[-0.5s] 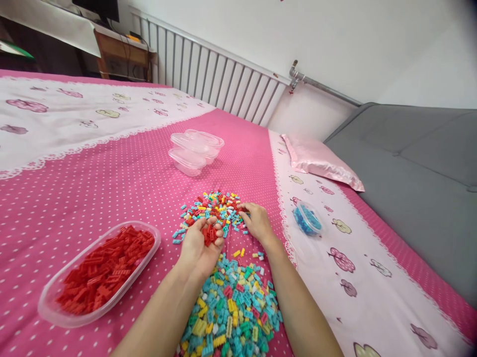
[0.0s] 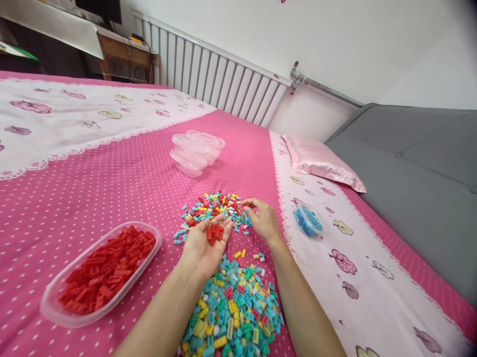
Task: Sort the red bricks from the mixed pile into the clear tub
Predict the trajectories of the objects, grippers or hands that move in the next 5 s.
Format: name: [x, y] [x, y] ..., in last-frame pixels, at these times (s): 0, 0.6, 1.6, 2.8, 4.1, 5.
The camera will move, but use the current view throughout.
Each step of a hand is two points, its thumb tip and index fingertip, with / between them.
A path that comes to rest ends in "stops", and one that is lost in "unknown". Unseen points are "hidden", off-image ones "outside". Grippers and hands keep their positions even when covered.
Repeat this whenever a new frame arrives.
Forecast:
handful of red bricks: [215, 233] [211, 233] [211, 234] [214, 234] [80, 219] hidden
red brick: hidden [240, 207] [241, 211] [254, 206] hidden hidden
left hand: [210, 221]/[220, 214] [210, 222]/[214, 219] [211, 222]/[214, 221] [211, 222]/[219, 216] [74, 193]/[81, 201] [84, 189]/[133, 206]
right hand: [245, 206]/[240, 204] [241, 209]/[235, 197] [241, 214]/[233, 208] [256, 202]/[254, 198] [236, 218]/[221, 212] [241, 219]/[225, 214]

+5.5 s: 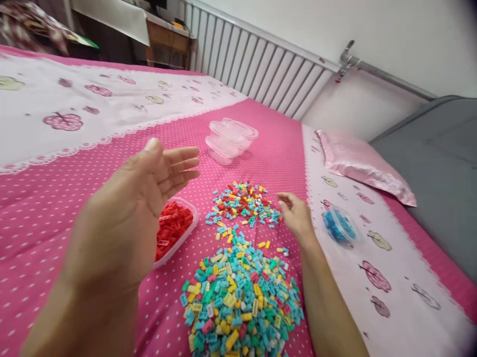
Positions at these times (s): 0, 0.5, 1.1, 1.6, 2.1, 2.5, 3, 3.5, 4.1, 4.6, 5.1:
small bunch of red bricks: hidden [268, 204] [271, 203] [269, 201] [235, 215] [235, 216] [235, 218] [236, 217] [236, 218] [237, 219] [242, 220]
left hand: [145, 145]/[180, 140] [246, 205]/[259, 208] [237, 208]/[249, 210] [235, 210]/[248, 209] [228, 207]/[235, 202] [228, 207]/[234, 203] [228, 206]/[234, 202] [230, 206]/[233, 203] [229, 207]/[232, 203] [231, 209]/[237, 202] [239, 210]/[238, 205]
right hand: [279, 201]/[275, 194] [267, 205]/[261, 200] [269, 204]/[265, 203] [268, 202]/[264, 198] [262, 206]/[252, 202] [281, 207]/[273, 207] [265, 207]/[257, 195] [263, 210]/[259, 201] [266, 203]/[265, 194] [264, 206]/[260, 194] [276, 214]/[273, 201]

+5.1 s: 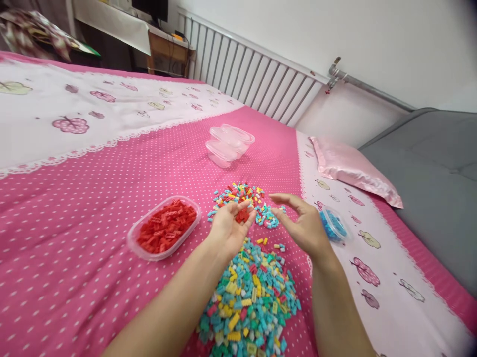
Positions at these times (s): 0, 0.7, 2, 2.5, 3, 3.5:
small bunch of red bricks: [241, 215] [113, 245] hidden hidden hidden hidden
left hand: [238, 206]/[238, 202] [91, 227]/[124, 211] [151, 286]/[163, 239] [182, 246]/[180, 210] [177, 254]/[175, 224] [188, 247]/[188, 214]
right hand: [272, 209]/[269, 198] outside/[347, 341] outside/[346, 344] outside/[346, 342] stops

